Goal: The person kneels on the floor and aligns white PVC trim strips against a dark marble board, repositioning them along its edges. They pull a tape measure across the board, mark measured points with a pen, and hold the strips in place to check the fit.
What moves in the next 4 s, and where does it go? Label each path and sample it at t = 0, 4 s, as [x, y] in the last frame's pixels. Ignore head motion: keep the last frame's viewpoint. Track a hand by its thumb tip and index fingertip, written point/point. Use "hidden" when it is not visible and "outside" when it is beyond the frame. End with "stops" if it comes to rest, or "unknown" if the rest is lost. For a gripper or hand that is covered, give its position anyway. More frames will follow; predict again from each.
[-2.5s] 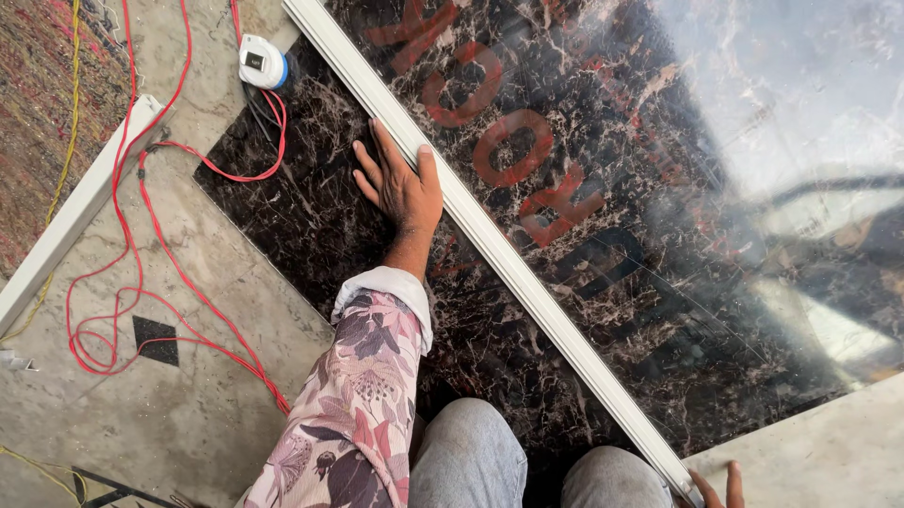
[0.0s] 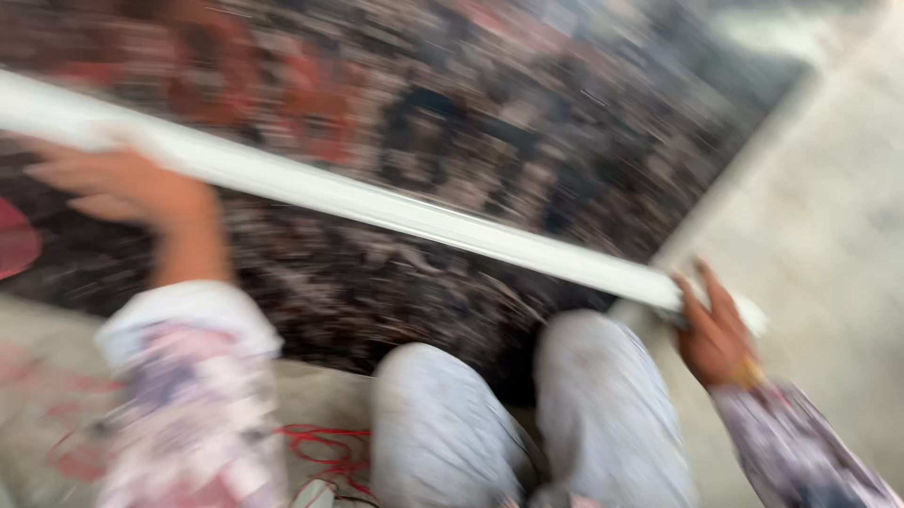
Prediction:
long white PVC trim strip: [304, 186] [275, 153]
right hand: [678, 323]/[679, 282] [617, 270]/[621, 256]

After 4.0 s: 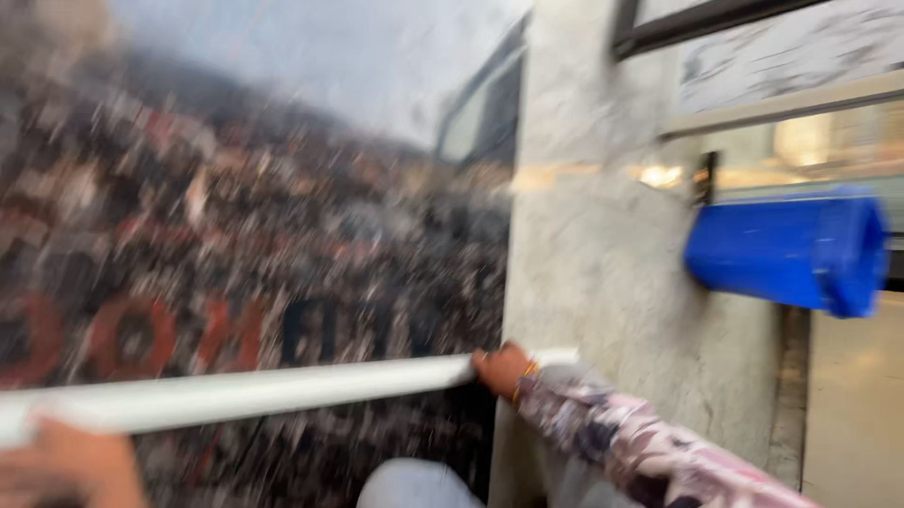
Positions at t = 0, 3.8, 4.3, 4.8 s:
long white PVC trim strip: [184, 399] [211, 394] [228, 398] [199, 398]

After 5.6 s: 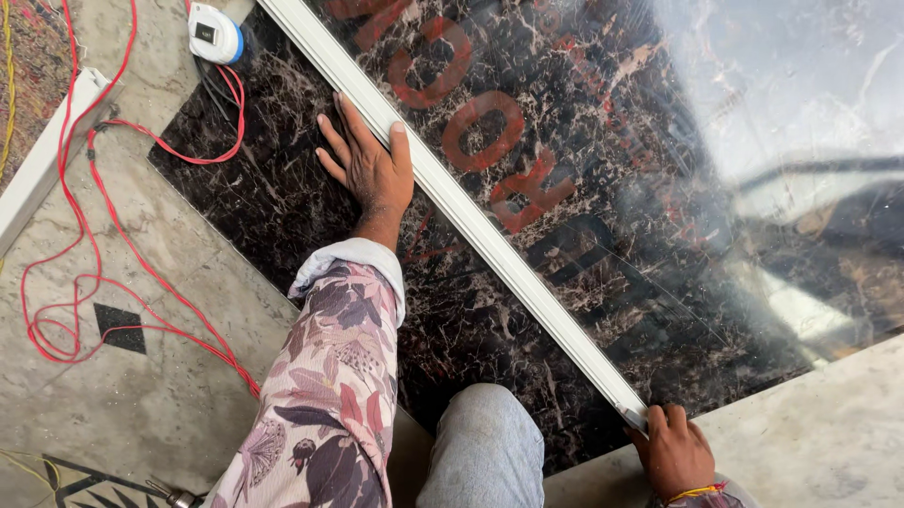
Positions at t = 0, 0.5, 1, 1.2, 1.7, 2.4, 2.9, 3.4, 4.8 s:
long white PVC trim strip: [459, 205] [459, 206] [463, 205] [464, 208] [470, 219] [479, 233] [475, 241] [474, 220] [449, 176]
slim utility knife: [634, 421] [637, 419] [637, 417] [641, 419] [513, 367] [505, 367] outside [575, 291] hidden
left hand: [398, 123]/[341, 97] [398, 123]/[343, 97] [396, 121]/[342, 94] [393, 122]/[340, 94] [392, 116]/[338, 84] [453, 209]/[372, 121] [431, 204]/[362, 114] [467, 207]/[375, 115] [477, 212]/[392, 115]
right hand: [630, 431]/[652, 420] [632, 429]/[654, 414] [629, 427]/[653, 417] [618, 426]/[651, 402] [543, 364]/[540, 322] [534, 370]/[528, 330] outside [580, 310]/[597, 311] [343, 2]/outside

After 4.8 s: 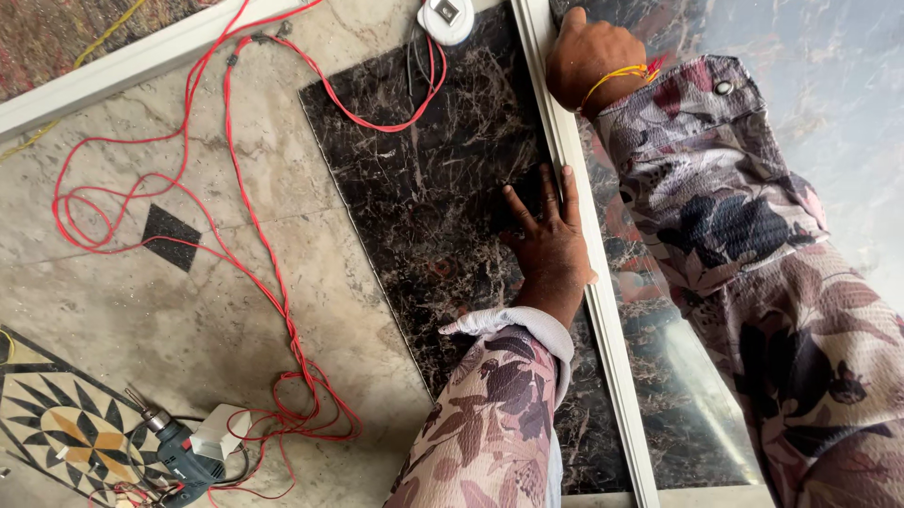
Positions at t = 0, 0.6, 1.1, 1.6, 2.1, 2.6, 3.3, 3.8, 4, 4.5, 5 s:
long white PVC trim strip: [590, 240] [584, 236] [586, 231] [589, 247] [583, 237] [589, 250] [574, 285] [587, 276] [590, 273] [569, 278] [557, 275]
slim utility knife: hidden hidden hidden hidden [581, 93] [615, 289] [647, 476] [643, 473] [642, 471] [639, 467] [610, 395]
left hand: [598, 279]/[564, 165] [593, 283]/[562, 167] [593, 282]/[562, 168] [591, 282]/[562, 169] [591, 281]/[559, 170] [594, 287]/[562, 173] [563, 266]/[538, 171] [578, 284]/[549, 172] [579, 284]/[551, 172] [546, 268]/[528, 168] [537, 251]/[533, 155]
right hand: [567, 41]/[581, 33] [582, 164]/[603, 151] [558, 40]/[576, 43] [585, 172]/[608, 150] [579, 117]/[598, 106] [565, 51]/[582, 40] [653, 493]/[664, 484] [590, 161]/[586, 181] [567, 120]/[574, 144] [644, 475]/[636, 487] [625, 416]/[612, 428]

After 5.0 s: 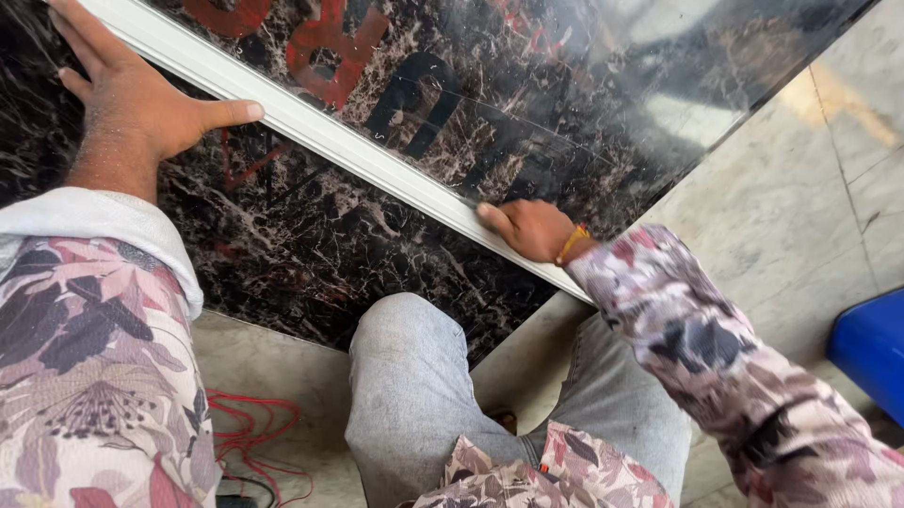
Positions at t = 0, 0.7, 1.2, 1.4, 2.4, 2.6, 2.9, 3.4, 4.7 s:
long white PVC trim strip: [297, 120] [287, 116] [290, 119] [294, 119] [300, 121] [289, 108] [298, 101] [473, 42] outside
slim utility knife: [470, 203] [496, 216] [570, 263] [662, 303] [592, 268] [685, 300] [560, 271] [687, 257] [775, 203]
dark marble-patterned board: [424, 106] [424, 106] [424, 106] [424, 106] [424, 106] [424, 106] [424, 106] [424, 106] [519, 43]
left hand: [244, 110]/outside [238, 106]/outside [232, 111]/outside [243, 106]/[78, 23] [248, 109]/[70, 2] [255, 90]/outside [271, 89]/outside [343, 304]/[297, 268] [421, 299]/[359, 310]
right hand: [489, 213]/[504, 233] [508, 223]/[526, 241] [579, 272]/[594, 285] [651, 294]/[683, 303] [615, 278]/[637, 291] [681, 295]/[703, 306] [555, 301]/[579, 256] [686, 241]/[710, 208] [748, 202]/[773, 176]

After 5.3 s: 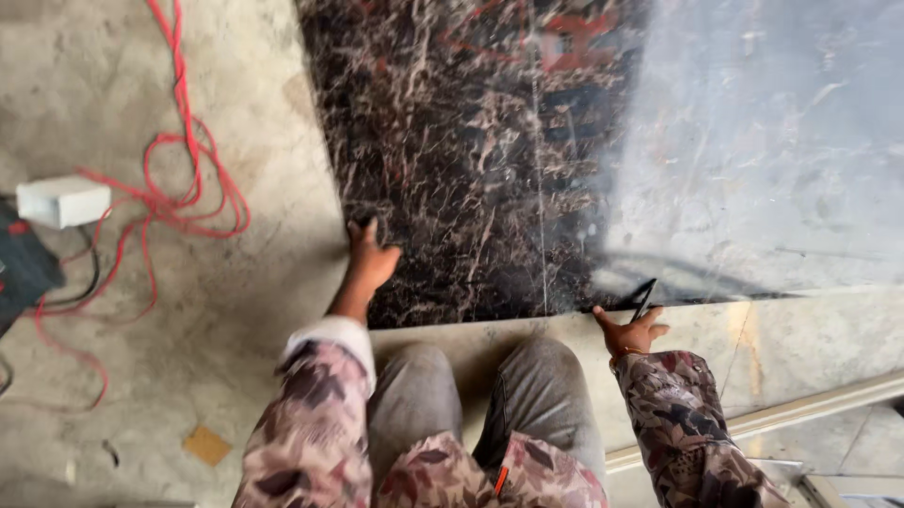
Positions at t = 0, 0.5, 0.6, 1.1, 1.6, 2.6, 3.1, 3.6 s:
slim utility knife: [643, 303] [640, 304] [638, 309] [633, 372] [624, 367] [602, 323] hidden hidden
dark marble-patterned board: [621, 148] [619, 162] [622, 167] [620, 203] [611, 203] [625, 116] stops
left hand: [394, 251]/[368, 217] [399, 317]/[371, 294] [387, 312]/[362, 290] [392, 319]/[365, 297] [355, 309]/[345, 296] [452, 59]/outside [458, 67]/[408, 1] [454, 65]/[410, 5]
right hand: [596, 306]/[668, 308] [597, 296]/[667, 297] [600, 300]/[661, 296] [625, 362]/[635, 345] [628, 363]/[630, 353] [574, 136]/[589, 98] outside outside

